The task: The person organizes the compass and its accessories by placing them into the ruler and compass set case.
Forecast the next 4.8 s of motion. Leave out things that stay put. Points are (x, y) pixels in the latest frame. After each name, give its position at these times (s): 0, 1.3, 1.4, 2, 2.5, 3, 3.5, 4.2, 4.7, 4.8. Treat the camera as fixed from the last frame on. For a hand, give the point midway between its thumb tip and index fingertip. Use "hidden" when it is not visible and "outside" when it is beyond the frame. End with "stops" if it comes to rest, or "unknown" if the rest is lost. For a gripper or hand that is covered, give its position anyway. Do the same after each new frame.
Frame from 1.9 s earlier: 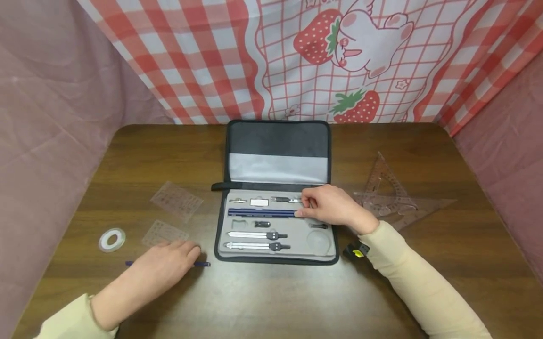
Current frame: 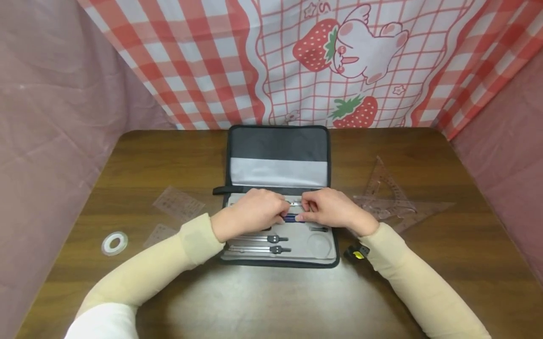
small black pencil sharpener: hidden (151, 289) (151, 289) (151, 289) (151, 289) (152, 285) (206, 254) (246, 221) (241, 228) (241, 228)
left hand: (287, 219) (242, 213) (242, 213) (221, 208) (171, 257) (160, 289) (214, 256) (255, 223) (249, 229) (249, 230)

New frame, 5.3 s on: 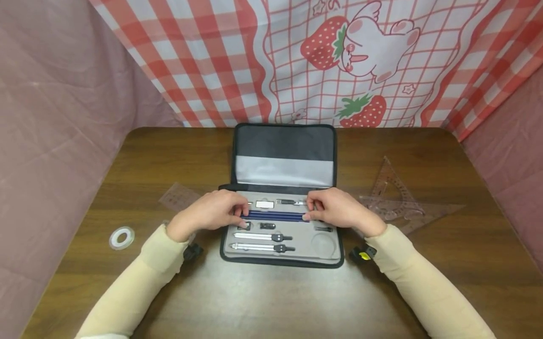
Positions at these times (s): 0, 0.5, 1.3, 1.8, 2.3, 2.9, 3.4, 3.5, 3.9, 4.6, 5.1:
white tape roll: (121, 237) (121, 237) (124, 240) (125, 242) (151, 231) hidden hidden hidden (327, 246) stops
left hand: (251, 220) (236, 212) (138, 240) (138, 242) (164, 233) (294, 250) (331, 248) (332, 248) (328, 245) (312, 260) (311, 265)
right hand: (312, 213) (312, 213) (312, 213) (312, 213) (312, 214) (312, 213) (314, 212) (314, 212) (317, 209) (336, 232) (339, 238)

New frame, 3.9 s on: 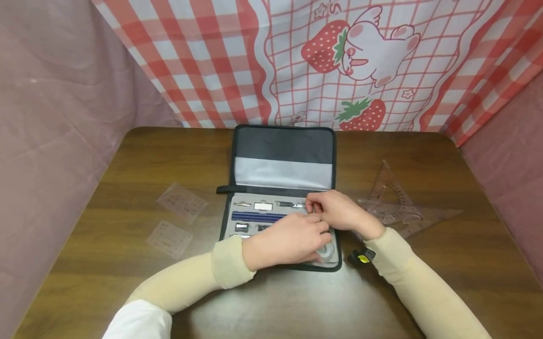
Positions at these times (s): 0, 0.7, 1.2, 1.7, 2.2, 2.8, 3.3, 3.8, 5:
small clear rectangular stencil: (170, 239) (170, 239) (170, 239) (170, 239) (170, 239) (170, 239) (170, 239) (173, 239) (238, 148)
left hand: (326, 248) (310, 263) (309, 268) unknown
right hand: (315, 211) (334, 235) (337, 241) (337, 240) (338, 239) (328, 166) (333, 141) (333, 140) (335, 137)

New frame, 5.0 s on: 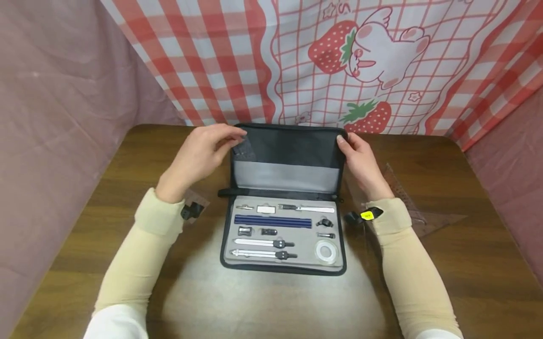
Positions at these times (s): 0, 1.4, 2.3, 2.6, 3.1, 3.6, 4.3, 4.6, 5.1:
small clear rectangular stencil: (242, 148) (245, 159) stops
clear rectangular stencil template: (193, 205) (193, 205) (193, 205) (193, 205) (185, 202) (187, 173) (252, 141) (249, 138) (248, 143)
left hand: (247, 142) (254, 159) (241, 164) (194, 184) (188, 195) (199, 176) (254, 125) (251, 126) (254, 137)

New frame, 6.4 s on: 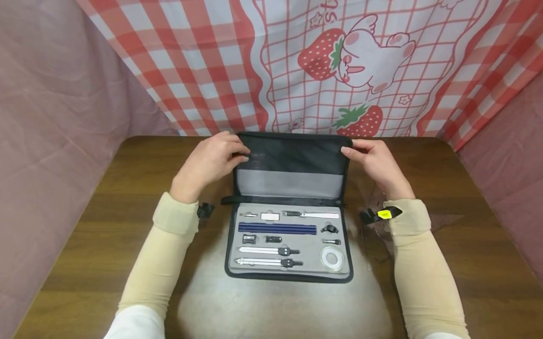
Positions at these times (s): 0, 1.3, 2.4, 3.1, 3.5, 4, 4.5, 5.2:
long clear triangular set square: (428, 223) (386, 233) (394, 212) (362, 217) (344, 170) (323, 128) (308, 131) (290, 134)
left hand: (252, 157) (254, 145) (254, 146) (254, 146) (253, 144) (253, 144) (254, 145) (255, 149)
right hand: (345, 148) (380, 211) (398, 205) (369, 219) (356, 175) (350, 127) (338, 127) (317, 128)

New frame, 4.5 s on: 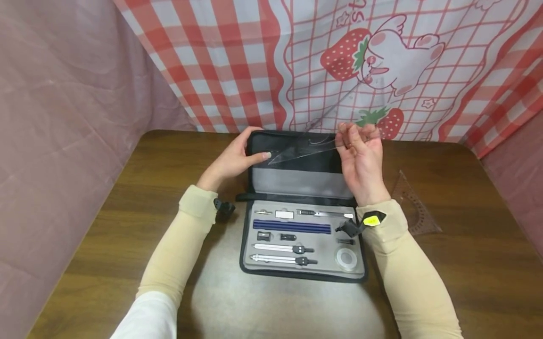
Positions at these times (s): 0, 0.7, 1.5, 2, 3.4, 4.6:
long clear triangular set square: (333, 132) (314, 135) (321, 158) (323, 160) (326, 167) (331, 170)
left hand: (273, 144) (273, 148) (275, 151) (276, 151) (279, 152) (282, 153)
right hand: (361, 129) (339, 129) (361, 155) (370, 146) (374, 145) (386, 144)

